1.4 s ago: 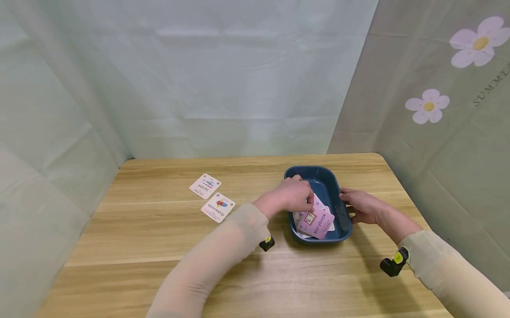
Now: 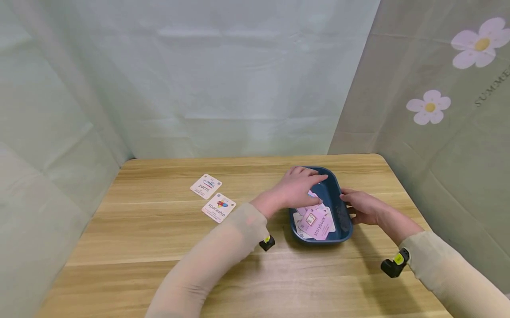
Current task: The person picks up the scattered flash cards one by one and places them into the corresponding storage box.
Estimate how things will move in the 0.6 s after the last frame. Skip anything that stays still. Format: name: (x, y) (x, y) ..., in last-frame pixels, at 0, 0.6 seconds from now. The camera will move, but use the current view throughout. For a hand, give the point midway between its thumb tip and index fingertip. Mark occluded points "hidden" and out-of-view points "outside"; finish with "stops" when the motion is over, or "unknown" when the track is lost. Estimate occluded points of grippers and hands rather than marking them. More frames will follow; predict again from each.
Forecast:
left hand: (317, 189) (300, 168)

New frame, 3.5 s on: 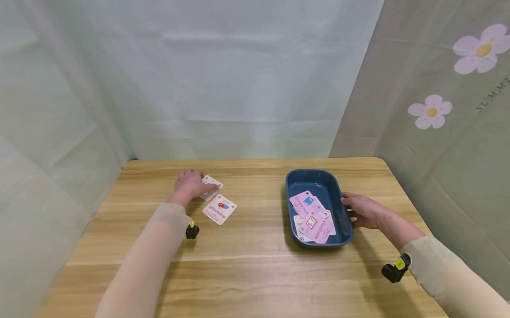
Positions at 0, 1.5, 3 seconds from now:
left hand: (201, 181) (200, 181) (192, 172)

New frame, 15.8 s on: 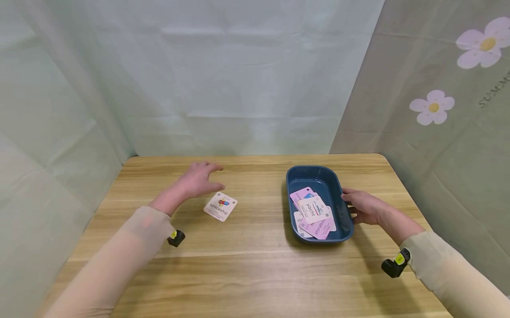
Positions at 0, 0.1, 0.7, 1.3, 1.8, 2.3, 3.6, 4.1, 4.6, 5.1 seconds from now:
white spaceship flash card: (221, 206) (221, 206) (221, 206) (222, 207) (222, 207) (222, 207) (218, 203) (224, 198) (234, 190) (241, 186)
left hand: (214, 177) (214, 180) (210, 193) (214, 200) (216, 199) (215, 199) (209, 191) (215, 184) (223, 177) (230, 172)

